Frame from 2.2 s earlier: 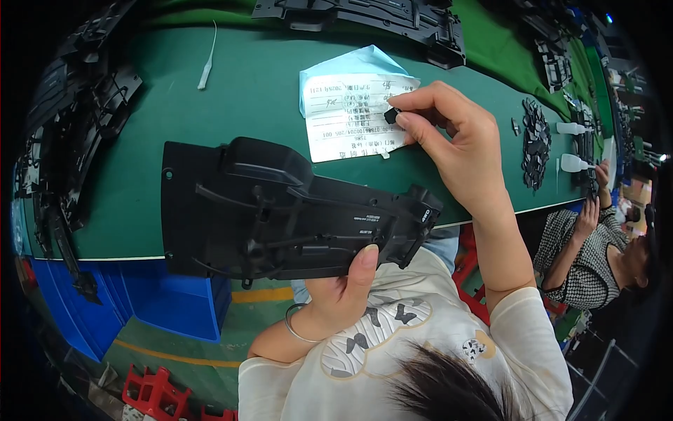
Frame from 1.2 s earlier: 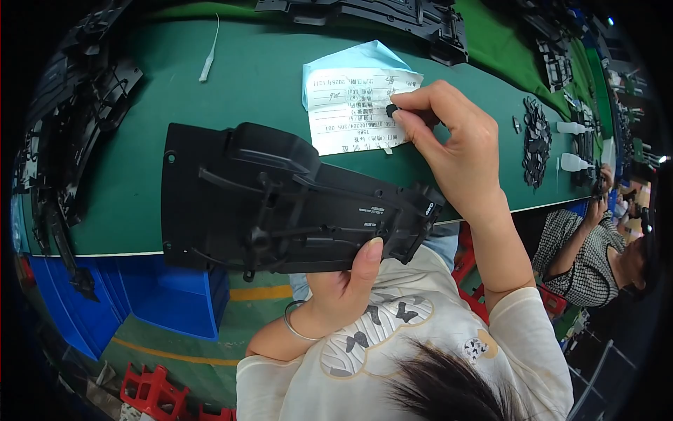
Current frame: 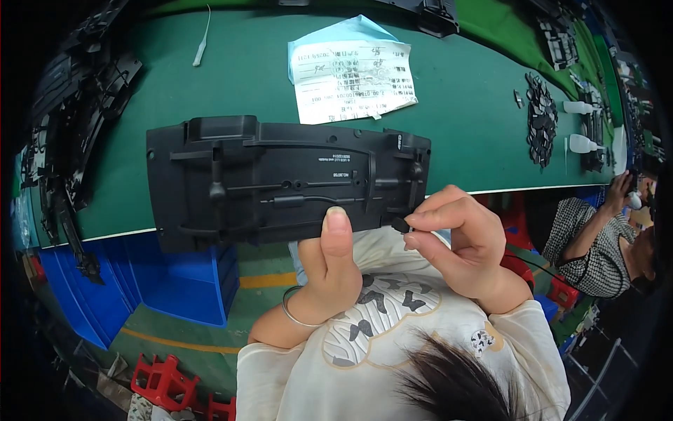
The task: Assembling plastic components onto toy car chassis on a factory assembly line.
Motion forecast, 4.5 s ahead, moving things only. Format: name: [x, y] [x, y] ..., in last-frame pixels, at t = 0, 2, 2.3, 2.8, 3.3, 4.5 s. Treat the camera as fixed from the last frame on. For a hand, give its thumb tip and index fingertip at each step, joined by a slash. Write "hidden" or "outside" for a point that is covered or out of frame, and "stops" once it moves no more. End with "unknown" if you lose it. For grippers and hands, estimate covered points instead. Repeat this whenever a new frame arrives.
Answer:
black toy car chassis: [292, 184] [280, 222] [281, 207] outside outside outside
left hand: [343, 224]/[368, 189] [367, 240]/[374, 200] [354, 236]/[359, 193] [412, 229]/[400, 130] [399, 194]/[394, 148] [378, 180]/[374, 149]
right hand: [407, 240]/[415, 223] [400, 235]/[413, 235] [441, 197]/[443, 192] [520, 46]/[509, 49] outside unknown

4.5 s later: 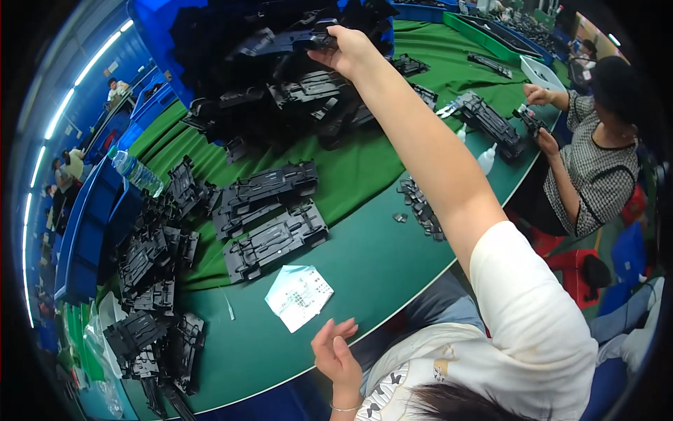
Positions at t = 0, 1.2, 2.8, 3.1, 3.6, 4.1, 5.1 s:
black toy car chassis: [282, 42] [314, 367] hidden [325, 366] [331, 381] [335, 384] [340, 386]
small black plastic piece: hidden [342, 275] [311, 287] [311, 285] [350, 321] [348, 324] [346, 327]
left hand: [336, 338]/[329, 323] [360, 359]/[318, 324] unknown
right hand: [325, 29]/[316, 32] [347, 273]/[343, 269] [319, 280]/[310, 280] [322, 282]/[313, 280] [360, 325]/[354, 316] [363, 326]/[351, 319] [361, 325]/[350, 321]

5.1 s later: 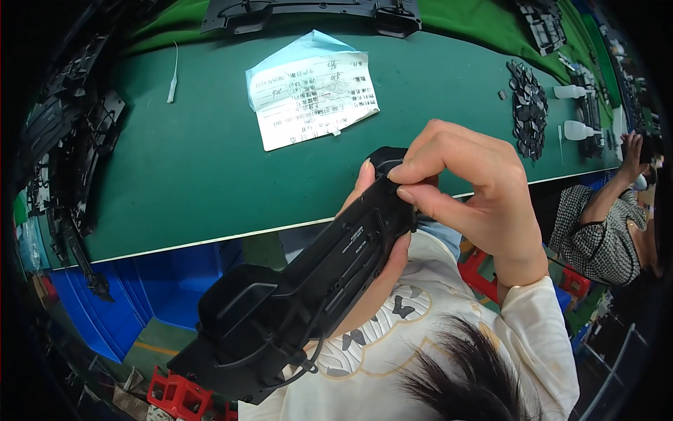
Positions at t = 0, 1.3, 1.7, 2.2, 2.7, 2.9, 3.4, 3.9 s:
black toy car chassis: [316, 278] [298, 252] [292, 223] [286, 217] [286, 215] [287, 215] [295, 242] [295, 240]
small black plastic piece: hidden [499, 92] [399, 107] [337, 96] [340, 96] [346, 92] [440, 144] [421, 176]
left hand: [401, 245]/[359, 166] [384, 234]/[315, 172] [381, 227]/[374, 207] [384, 219]/[379, 206] unknown
right hand: [412, 195]/[410, 180] [505, 97]/[508, 86] [416, 112]/[422, 100] [358, 98]/[357, 88] [363, 94]/[355, 84] [372, 93]/[362, 83] [453, 127]/[447, 144] [438, 164]/[428, 167]

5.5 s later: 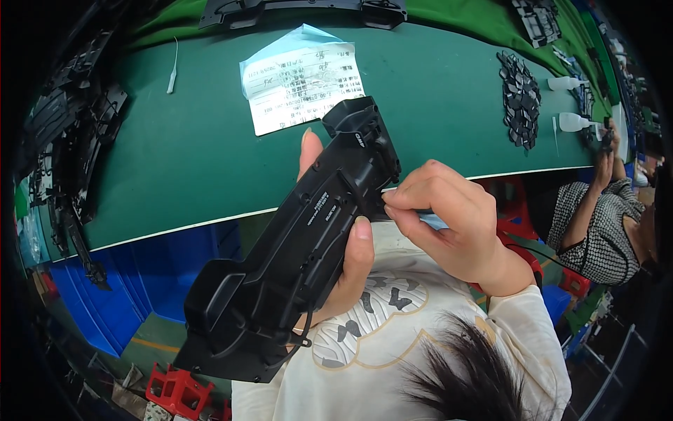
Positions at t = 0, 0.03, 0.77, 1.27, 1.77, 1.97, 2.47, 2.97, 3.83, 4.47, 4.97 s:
black toy car chassis: [300, 247] [299, 249] [302, 253] [302, 255] [303, 251] [302, 256] [285, 230] outside stops
black toy car chassis: [538, 22] [538, 22] [538, 22] [538, 22] [538, 22] [538, 22] [538, 22] [538, 22] [538, 22] [510, 14] [442, 84]
left hand: [361, 224]/[305, 137] [361, 225]/[303, 138] [368, 231]/[303, 138] [367, 225]/[299, 136] [368, 222]/[303, 136] [366, 225]/[296, 135] [359, 220]/[311, 135] [407, 219]/[354, 107] [361, 192]/[341, 131] [368, 193]/[352, 141] [407, 223]/[386, 142]
right hand: [399, 207]/[400, 199] [397, 210]/[400, 202] [394, 208]/[402, 199] [393, 205]/[402, 197] [390, 201]/[402, 195] [390, 206]/[402, 200] [411, 146]/[404, 149] outside/[428, 14] outside [545, 25]/[551, 38] [496, 81]/[499, 10]

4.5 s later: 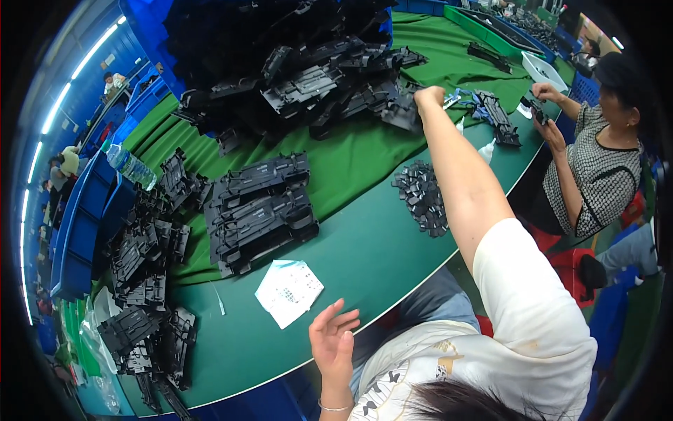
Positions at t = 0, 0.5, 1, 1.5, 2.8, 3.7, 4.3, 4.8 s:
black toy car chassis: [400, 105] [344, 263] [315, 317] [302, 338] [306, 340] [308, 347] stops
small black plastic piece: hidden hidden hidden [367, 249] [321, 264] [310, 271] [301, 281] [301, 280]
left hand: [350, 331]/[330, 307] [367, 338]/[346, 300] [337, 322]/[331, 302] [321, 337]/[310, 314] [341, 349]/[312, 318] [341, 344]/[309, 323] stops
right hand: [423, 88]/[436, 90] [349, 259]/[336, 206] [401, 173]/[404, 168] [368, 244]/[366, 247] [324, 262]/[322, 258] [313, 267]/[310, 263] [307, 276]/[302, 271] [307, 275]/[303, 271]

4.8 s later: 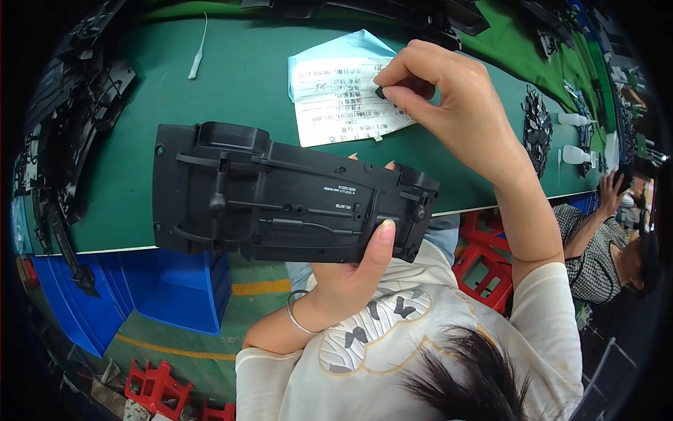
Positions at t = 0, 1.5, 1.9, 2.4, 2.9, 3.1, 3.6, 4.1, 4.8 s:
black toy car chassis: [296, 198] hidden [282, 241] [283, 236] [287, 233] [287, 239] [285, 247] [285, 254] [284, 231]
small black plastic piece: [381, 92] [406, 175] [407, 176] [437, 163] [419, 175] [413, 178] [408, 179] [405, 178] hidden
right hand: [400, 91]/[396, 81] [417, 190]/[419, 169] [420, 192]/[421, 170] [452, 156]/[437, 148] [436, 175]/[431, 159] [424, 187]/[429, 171] [420, 187]/[426, 172] [417, 187]/[424, 172] [523, 125]/[529, 118]

